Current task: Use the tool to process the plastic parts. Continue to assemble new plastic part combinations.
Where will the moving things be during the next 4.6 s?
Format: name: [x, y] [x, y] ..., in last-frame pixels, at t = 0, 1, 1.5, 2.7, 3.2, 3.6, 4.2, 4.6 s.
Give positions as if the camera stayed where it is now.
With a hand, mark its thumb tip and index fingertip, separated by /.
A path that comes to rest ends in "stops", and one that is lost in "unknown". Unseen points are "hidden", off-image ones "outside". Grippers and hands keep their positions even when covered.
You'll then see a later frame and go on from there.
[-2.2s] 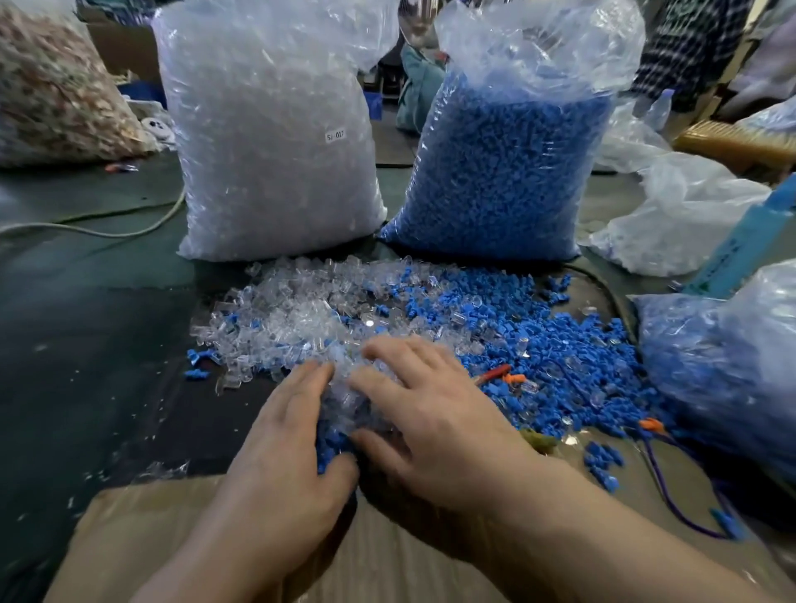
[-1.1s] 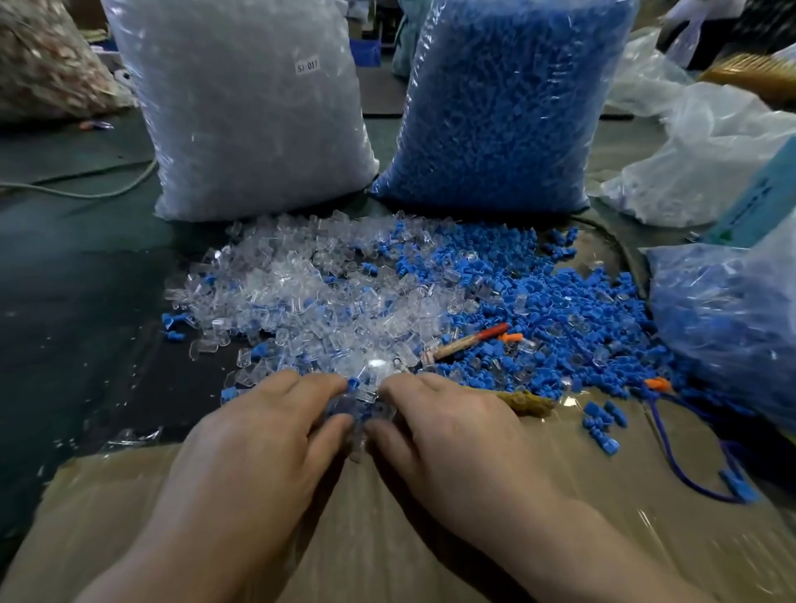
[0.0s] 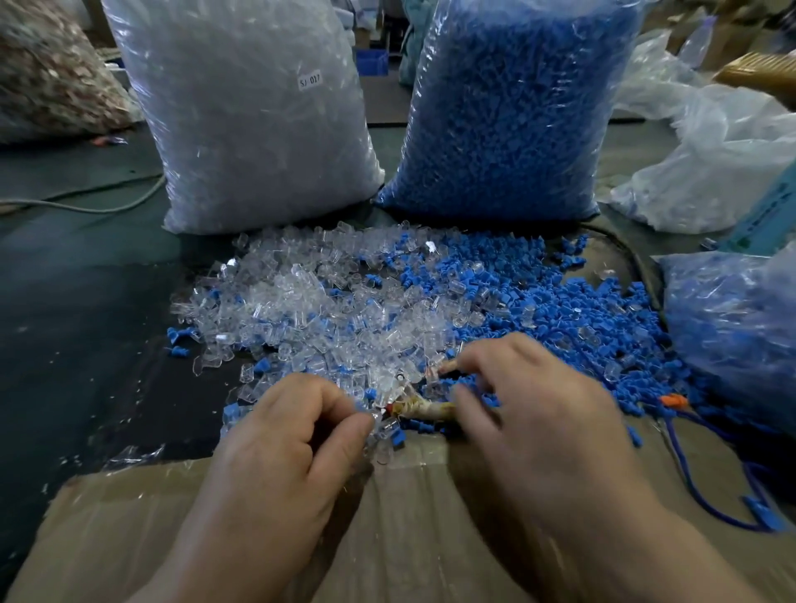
small blue and clear plastic part: hidden hidden hidden hidden [417, 412] [406, 418] [388, 429] [423, 404]
left hand: [373, 420]/[352, 428] [354, 431]/[369, 386] [348, 434]/[361, 390] [360, 428]/[360, 392] [364, 419]/[360, 398] [365, 417]/[354, 396] [367, 417]/[359, 402] [366, 420]/[361, 405]
right hand: [438, 385]/[442, 381] [455, 375]/[487, 354] [481, 352]/[479, 356] [404, 397]/[414, 420] [382, 420]/[383, 409] [397, 421]/[394, 391] [381, 426]/[384, 428] [414, 400]/[397, 419]

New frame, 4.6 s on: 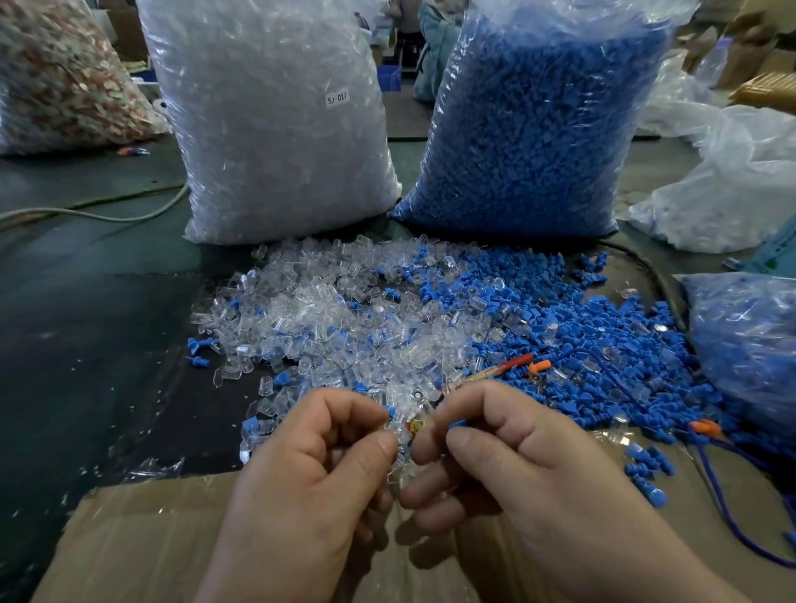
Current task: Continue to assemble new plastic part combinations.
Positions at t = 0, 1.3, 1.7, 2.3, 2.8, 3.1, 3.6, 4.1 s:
metal pliers with red and yellow handles: [468, 388] [463, 416] [458, 423] [470, 357] [456, 355] [443, 383] [442, 416] [441, 419]
small blue and clear plastic part: [455, 425] [383, 430] [375, 422] [373, 424] [366, 416] [344, 393] [356, 401] [353, 399]
left hand: [394, 439]/[391, 424] [380, 440]/[376, 427] [374, 432]/[366, 421] [369, 436]/[361, 424] [370, 427]/[351, 413] [344, 408]/[328, 396] [369, 413]/[347, 406] [347, 419]/[344, 399]
right hand: [444, 420]/[430, 441] [484, 436]/[464, 349] [484, 455]/[449, 379] [508, 410]/[478, 344] [493, 421]/[490, 316] [463, 449]/[443, 355] [477, 475]/[445, 385] [468, 482]/[450, 405]

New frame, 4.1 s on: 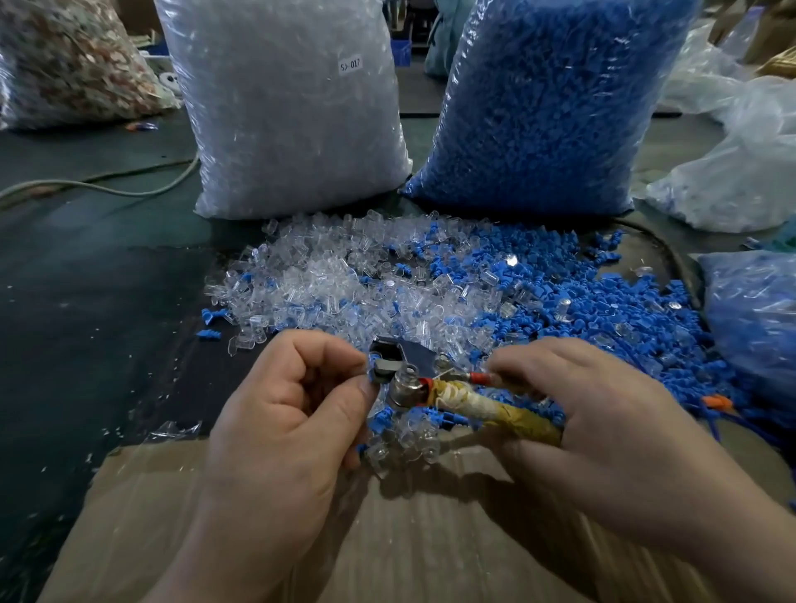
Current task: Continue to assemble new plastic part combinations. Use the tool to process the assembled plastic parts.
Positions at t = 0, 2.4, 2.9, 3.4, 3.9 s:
metal pliers with red and yellow handles: [460, 390] [550, 350] stops
small blue and clear plastic part: [372, 369] outside stops
left hand: [366, 387]/[365, 367] [451, 541]/[389, 448] [406, 429]/[394, 409] [382, 407]/[392, 391] [372, 390]/[379, 362]
right hand: [488, 451]/[468, 377] [384, 477]/[434, 432] [405, 417]/[418, 398] [435, 378]/[431, 383] [425, 388]/[415, 390]

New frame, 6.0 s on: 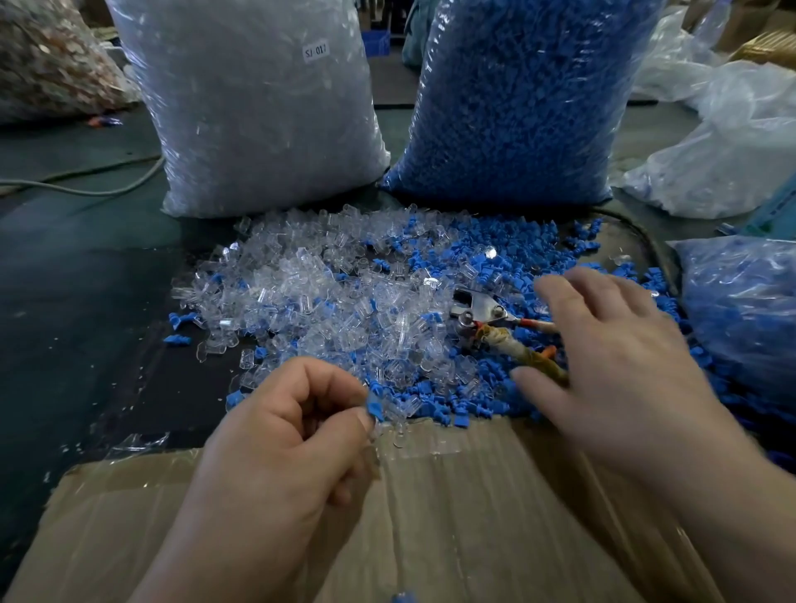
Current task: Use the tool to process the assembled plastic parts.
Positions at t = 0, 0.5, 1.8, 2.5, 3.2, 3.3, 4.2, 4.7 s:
metal pliers with red and yellow handles: [512, 338] [514, 346] [437, 401] [469, 354] [469, 362] stops
small blue and clear plastic part: [373, 408] [374, 409] [353, 377] [382, 425] [395, 419] [401, 421] [384, 558] [384, 558]
left hand: [370, 420]/[365, 406] [365, 413]/[367, 408] [343, 396]/[345, 378] [376, 428]/[381, 405] [389, 400]/[382, 431] [397, 397]/[380, 446] [360, 446]/[341, 425] [402, 456]/[393, 398]
right hand: [501, 361]/[529, 273] [508, 386]/[523, 310] [453, 451]/[429, 371] [456, 380]/[483, 326] [408, 420]/[422, 433] [403, 430]/[423, 454] [381, 445]/[408, 445] [392, 404]/[385, 449]

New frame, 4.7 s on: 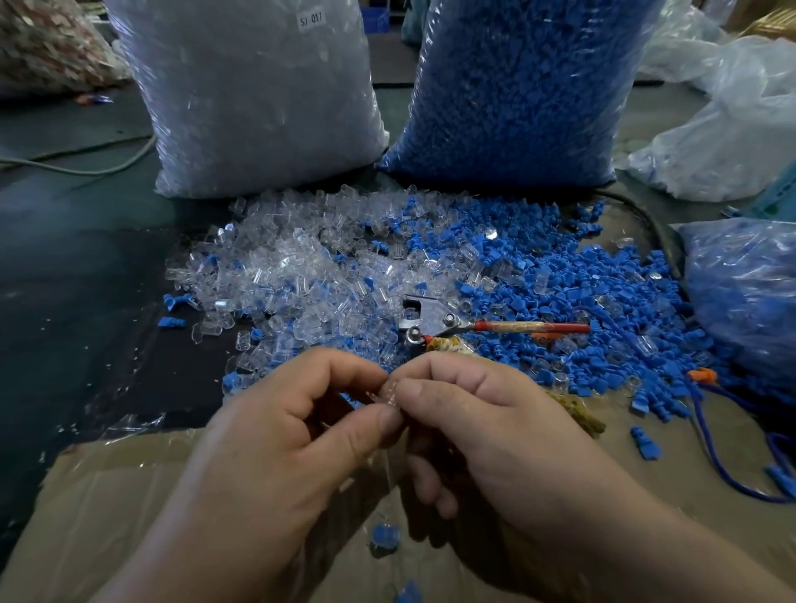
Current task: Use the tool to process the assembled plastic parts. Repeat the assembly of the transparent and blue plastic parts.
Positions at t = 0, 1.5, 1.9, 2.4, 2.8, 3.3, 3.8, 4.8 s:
metal pliers with red and yellow handles: [470, 339] [470, 339] [470, 339] [460, 330] [481, 282] [430, 374] [428, 380] [467, 332]
small blue and clear plastic part: [387, 394] [387, 390] [382, 399] [369, 386] [347, 360] [337, 352] [339, 363] [393, 389]
left hand: [402, 433]/[393, 377] [378, 407]/[375, 382] [409, 431]/[383, 404] [377, 403]/[366, 385] [341, 374]/[343, 360] [328, 369]/[331, 345] [333, 377]/[337, 349] [397, 391]/[392, 372]
right hand: [391, 382]/[385, 427] [394, 389]/[394, 389] [391, 391]/[382, 384] [450, 368]/[470, 285] [481, 329]/[489, 280] [450, 418]/[436, 344] [436, 425]/[428, 371] [400, 394]/[410, 398]

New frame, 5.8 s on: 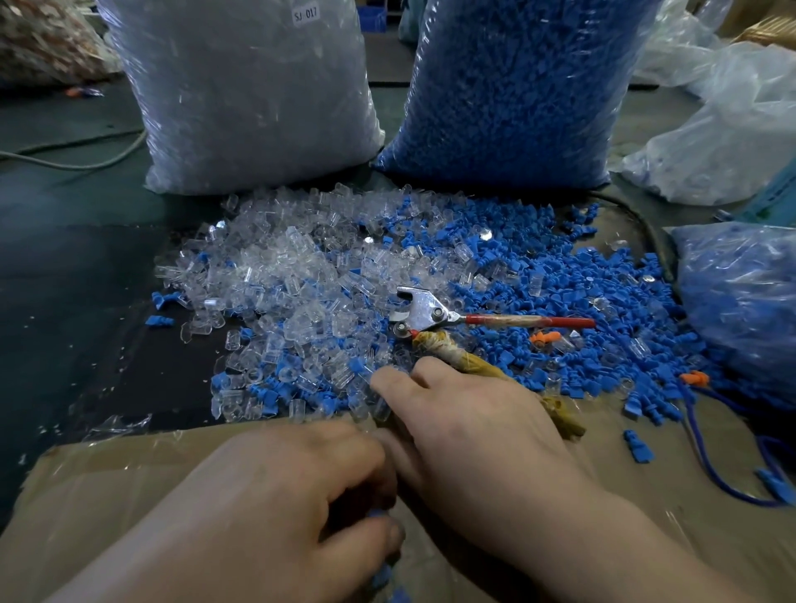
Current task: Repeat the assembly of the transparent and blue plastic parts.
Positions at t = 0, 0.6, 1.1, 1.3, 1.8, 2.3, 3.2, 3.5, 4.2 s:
metal pliers with red and yellow handles: [463, 337] [463, 337] [463, 337] [463, 337] [463, 337] [463, 337] [463, 337] [463, 337] [451, 309]
small blue and clear plastic part: [376, 515] [372, 542] stops
small blue and clear plastic part: hidden hidden hidden hidden [371, 388] [403, 375] [375, 394] [372, 391] [335, 363]
left hand: [407, 541]/[403, 475] [346, 415]/[340, 381] [373, 411]/[368, 397] [402, 402]/[376, 390] [386, 422]/[384, 376] [367, 407]/[355, 393] [375, 409]/[380, 389] [391, 411]/[379, 394] [331, 371]/[335, 364]
right hand: [359, 427]/[361, 378] [353, 417]/[375, 410] [362, 417]/[354, 398] [364, 426]/[351, 387] [373, 381]/[379, 372] [382, 392]/[395, 385] [390, 393]/[374, 382] [396, 397]/[381, 349] [458, 355]/[458, 302]

